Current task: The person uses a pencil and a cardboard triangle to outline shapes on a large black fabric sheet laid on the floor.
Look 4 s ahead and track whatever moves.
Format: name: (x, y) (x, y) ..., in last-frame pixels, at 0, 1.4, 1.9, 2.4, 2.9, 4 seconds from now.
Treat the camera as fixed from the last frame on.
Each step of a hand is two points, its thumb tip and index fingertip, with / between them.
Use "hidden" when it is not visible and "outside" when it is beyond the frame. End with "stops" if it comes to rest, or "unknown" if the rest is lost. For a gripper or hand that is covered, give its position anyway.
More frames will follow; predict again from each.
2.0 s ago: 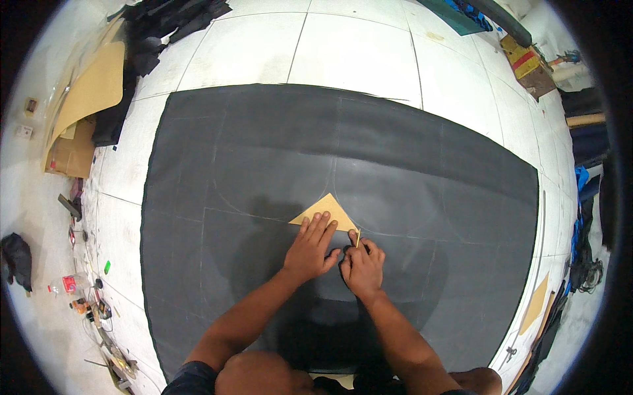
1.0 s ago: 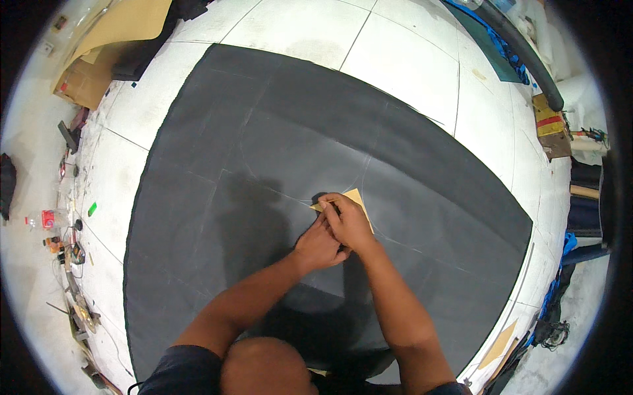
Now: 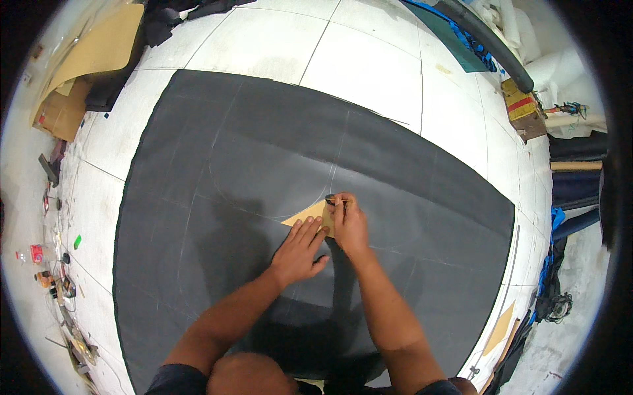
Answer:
tan cardboard triangle: (315, 212) (309, 213) (373, 254) (401, 238) stops
yellow pencil: (342, 201) (432, 277) (425, 271) (419, 267) (416, 263) (415, 265)
left hand: (326, 257)/(324, 229) (315, 256)/(314, 221) (373, 296)/(376, 265) (398, 273)/(403, 246) (401, 275)/(406, 249) (401, 277)/(406, 250)
right hand: (337, 200)/(338, 197) (432, 280)/(431, 273) (420, 294)/(417, 289) (410, 281)/(412, 275) (406, 275)/(408, 270) (403, 279)/(406, 272)

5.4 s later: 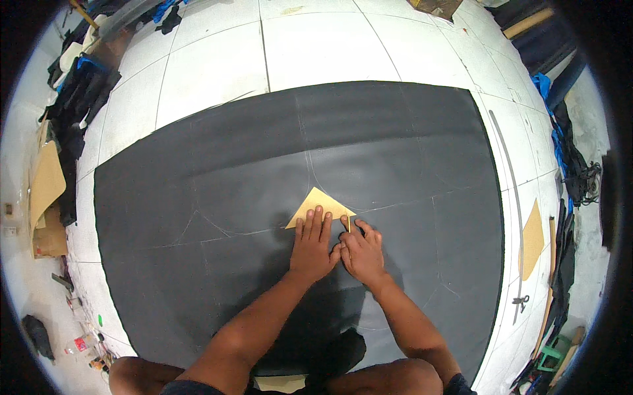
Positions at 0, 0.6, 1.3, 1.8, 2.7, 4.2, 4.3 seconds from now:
tan cardboard triangle: (318, 203) (320, 201) (323, 199) (310, 208) (314, 205) (413, 201) (419, 191)
yellow pencil: (349, 224) (358, 216) (298, 219) (319, 189) (326, 194) (450, 235) (447, 234)
right hand: (342, 246)/(343, 238) (348, 223)/(345, 212) (296, 220)/(297, 219) (318, 188)/(318, 184) (327, 193)/(326, 188) (448, 232)/(445, 227) (444, 230)/(442, 225)

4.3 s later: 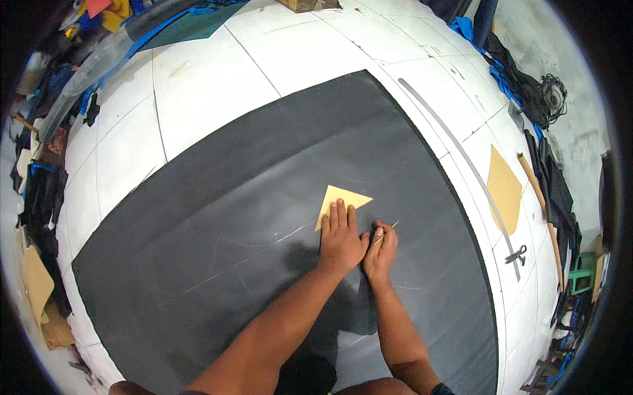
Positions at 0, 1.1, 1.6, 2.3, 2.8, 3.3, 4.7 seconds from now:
yellow pencil: (386, 232) (371, 205) (375, 207) (375, 208) (373, 210) (373, 210) (340, 208)
right hand: (379, 230)/(378, 224) (363, 212)/(363, 200) (366, 212)/(367, 208) (367, 211)/(368, 208) (365, 214)/(367, 210) (366, 215)/(367, 210) (331, 212)/(336, 191)

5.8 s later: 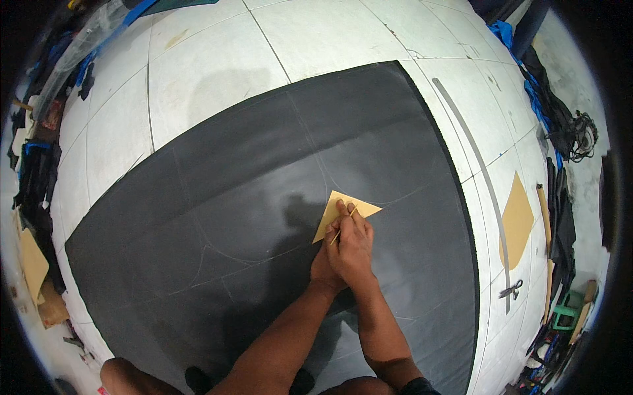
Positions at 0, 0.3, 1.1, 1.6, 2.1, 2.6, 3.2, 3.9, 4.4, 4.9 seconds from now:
tan cardboard triangle: (339, 205) (343, 207) (347, 205) (328, 224) (334, 212) (342, 208) (343, 207) (294, 232) (211, 272) (207, 282)
yellow pencil: (343, 224) (347, 226) (330, 233) (341, 205) (350, 185) (378, 207) (394, 212) (413, 330) outside outside
left hand: (356, 256)/(354, 225) (363, 253)/(358, 222) (365, 256)/(361, 231) (367, 254)/(360, 229) (366, 254)/(357, 226) (365, 253)/(356, 222) (363, 250)/(355, 218) (302, 266)/(300, 240) (222, 289)/(197, 270) (209, 291)/(187, 275)
right hand: (332, 229)/(344, 204) (339, 227)/(346, 205) (328, 238)/(325, 231) (336, 207)/(338, 202) (344, 186)/(348, 183) (370, 204)/(372, 201) (388, 210)/(391, 210) (373, 272)/(373, 260) outside outside

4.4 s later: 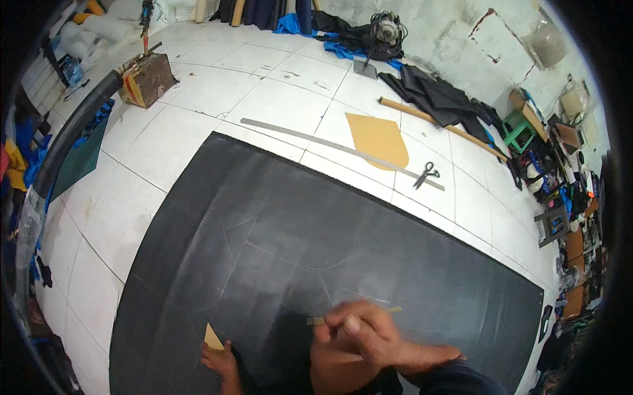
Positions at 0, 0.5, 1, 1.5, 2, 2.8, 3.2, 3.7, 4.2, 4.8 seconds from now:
tan cardboard triangle: (213, 339) (216, 348) (267, 394) outside (363, 363) outside outside outside outside outside
yellow pencil: (354, 315) (328, 379) hidden hidden hidden (484, 331) (484, 387) outside outside outside
left hand: (228, 345)/(204, 344) (222, 353)/(201, 354) outside/(215, 387) outside (338, 384)/(267, 341) outside outside outside outside outside
right hand: (349, 323)/(321, 322) (311, 389)/(297, 387) outside outside outside (482, 335)/(461, 312) (498, 346)/(486, 338) outside outside outside

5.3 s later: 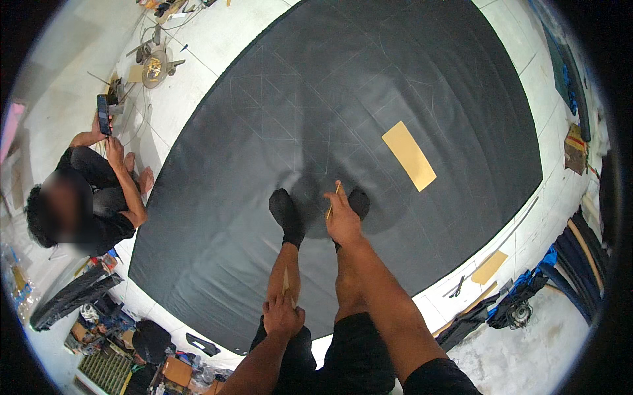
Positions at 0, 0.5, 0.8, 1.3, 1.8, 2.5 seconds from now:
yellow pencil: (333, 199) (302, 206) (315, 198) (342, 181) (324, 169) (308, 190)
right hand: (332, 210)/(329, 193) (302, 219)/(297, 200) (311, 210)/(308, 191) (333, 189)/(334, 168) (319, 180)/(316, 158) (303, 201)/(299, 181)

